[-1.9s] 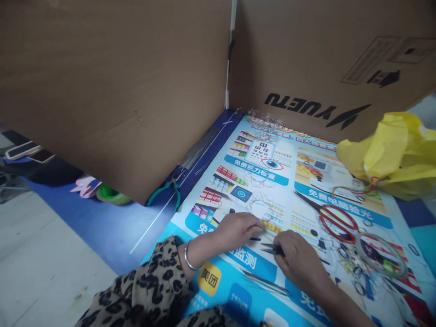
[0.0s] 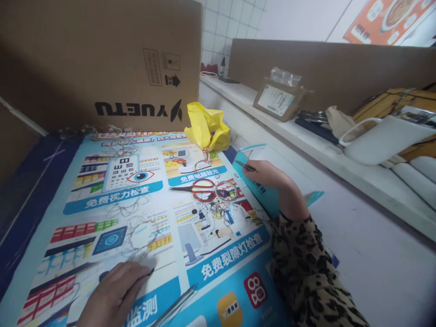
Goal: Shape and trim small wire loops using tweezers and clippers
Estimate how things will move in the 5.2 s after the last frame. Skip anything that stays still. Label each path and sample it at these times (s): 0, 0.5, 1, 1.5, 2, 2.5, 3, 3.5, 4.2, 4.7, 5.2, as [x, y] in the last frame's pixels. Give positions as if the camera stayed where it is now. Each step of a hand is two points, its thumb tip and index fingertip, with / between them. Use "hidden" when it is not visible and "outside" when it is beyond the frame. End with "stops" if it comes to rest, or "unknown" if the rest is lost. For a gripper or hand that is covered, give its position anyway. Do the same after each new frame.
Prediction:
yellow-handled pliers: [251, 169] [230, 179] [231, 182] [233, 178] [233, 178] [226, 202] [229, 201] [234, 193] [236, 195] [221, 197] [218, 201]
right hand: [246, 172]/[246, 175] [231, 182]/[232, 179] [231, 188]/[232, 182] [234, 183]/[233, 182] [234, 183]/[234, 181] [230, 206]/[228, 203] [231, 206]/[232, 205] [236, 200]/[236, 199] [235, 203]/[234, 203] [221, 200]/[223, 199] [220, 205]/[221, 202]

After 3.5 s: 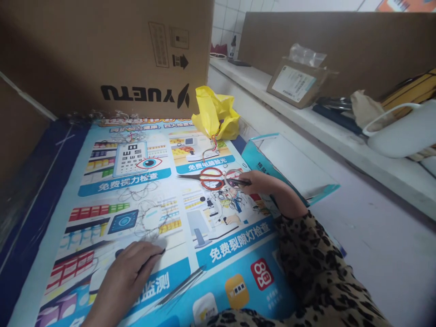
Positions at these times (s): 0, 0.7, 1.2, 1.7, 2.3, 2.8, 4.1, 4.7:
yellow-handled pliers: [243, 183] [245, 184] [229, 186] [226, 189] [236, 185] [236, 186] [238, 188] [247, 186]
right hand: [245, 189]/[245, 189] [245, 192]/[243, 192] [230, 189]/[231, 188] [228, 194]/[229, 190] [235, 190]/[237, 193] [234, 190]/[237, 192] [235, 195]/[237, 199] [240, 191]/[243, 192]

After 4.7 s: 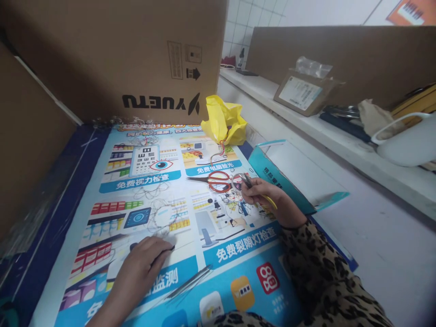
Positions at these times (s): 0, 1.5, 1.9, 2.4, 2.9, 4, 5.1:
yellow-handled pliers: [253, 189] [191, 187] [188, 188] [185, 190] [187, 190] [197, 201] [198, 201]
small bundle of thin wire pieces: hidden [166, 196] [164, 198] [165, 199] [159, 200] [129, 244] [108, 241]
left hand: [169, 253]/[173, 249] [167, 191]/[167, 194] [166, 195]/[165, 198] [165, 194]/[163, 199] [162, 199]/[159, 204] [125, 246]/[127, 248] [93, 248]/[98, 243]
right hand: [247, 194]/[250, 195] [176, 191]/[180, 190] [176, 191]/[180, 191] [172, 192]/[177, 192] [173, 193]/[176, 194] [187, 205]/[190, 206] [189, 207]/[190, 208]

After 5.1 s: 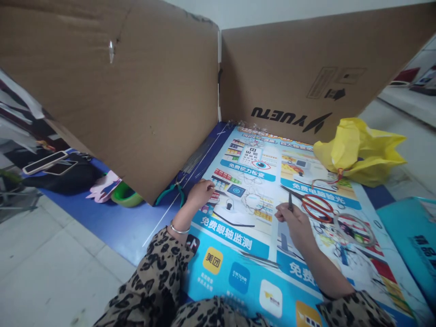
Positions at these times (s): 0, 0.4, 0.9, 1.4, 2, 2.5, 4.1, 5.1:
yellow-handled pliers: [291, 207] [284, 209] [283, 210] [279, 210] [280, 209] [279, 211] outside [397, 251]
small bundle of thin wire pieces: [219, 192] [223, 194] [229, 201] [220, 191] [210, 189] [218, 192] [225, 191] [218, 185]
left hand: [212, 190]/[214, 189] [216, 196]/[219, 197] [228, 204]/[226, 198] [213, 189]/[217, 190] [206, 189]/[208, 188] [217, 198]/[219, 191] [223, 186]/[226, 184] [223, 186]/[222, 185]
right hand: [281, 206]/[279, 209] [275, 208]/[274, 211] [274, 209]/[273, 212] [271, 211]/[272, 215] [272, 211]/[273, 214] [271, 212]/[272, 215] outside/[407, 198] [376, 244]/[377, 253]

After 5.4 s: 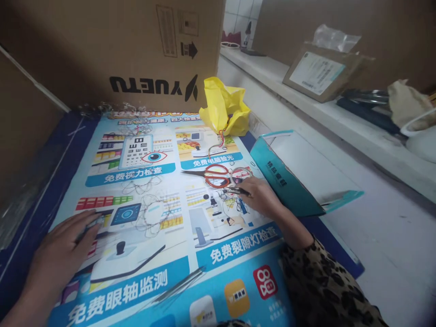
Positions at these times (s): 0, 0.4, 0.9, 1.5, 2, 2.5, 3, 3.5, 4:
yellow-handled pliers: [245, 193] [235, 195] [235, 196] [243, 188] [204, 220] [198, 224] stops
small bundle of thin wire pieces: [91, 227] [78, 228] [73, 227] [78, 232] [187, 249] [178, 243] [176, 241] [172, 247] [176, 246]
left hand: [99, 224]/[102, 218] [88, 224]/[93, 219] [81, 225]/[87, 220] [88, 230]/[94, 219] [177, 257]/[188, 241] [175, 248]/[176, 246] [171, 248]/[170, 252] [171, 247]/[167, 254] [171, 248]/[167, 254]
right hand: [241, 193]/[236, 190] [242, 193]/[237, 195] [240, 196]/[238, 195] [236, 196]/[236, 197] [195, 246]/[194, 239] [184, 241]/[187, 237] [183, 240]/[188, 238] [179, 243]/[184, 242] [181, 239]/[186, 237]

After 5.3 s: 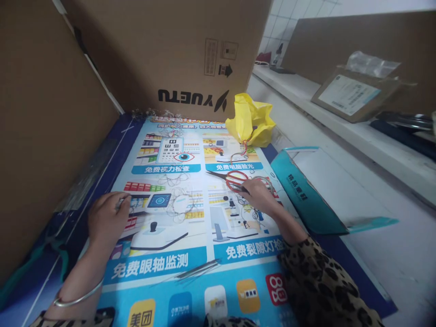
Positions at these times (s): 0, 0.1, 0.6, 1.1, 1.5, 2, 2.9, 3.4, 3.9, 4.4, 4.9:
yellow-handled pliers: [243, 189] [246, 183] [245, 180] [239, 189] [234, 185] [213, 187] [200, 227] [197, 232] [203, 235] [201, 237] [200, 238]
red-handled scissors: [231, 179] [232, 177] [233, 167] stops
small bundle of thin wire pieces: [122, 202] [122, 202] [123, 203] [121, 205] [123, 204] [125, 207] [180, 225] [178, 226] [133, 215] [126, 220] [123, 217]
left hand: [128, 198]/[129, 197] [129, 198]/[130, 197] [130, 199]/[131, 198] [129, 199]/[132, 196] [131, 199]/[135, 195] [131, 201]/[135, 195] [177, 230]/[182, 230] [176, 228]/[181, 229] [120, 219]/[130, 214] [114, 228]/[118, 232] [110, 228]/[115, 222]
right hand: [239, 191]/[243, 191] [239, 185]/[244, 186] [241, 181]/[244, 182] [239, 191]/[243, 192] [230, 188]/[235, 188] [216, 190]/[217, 190] [198, 231]/[199, 231] [191, 236]/[192, 237] [196, 238]/[197, 238] stops

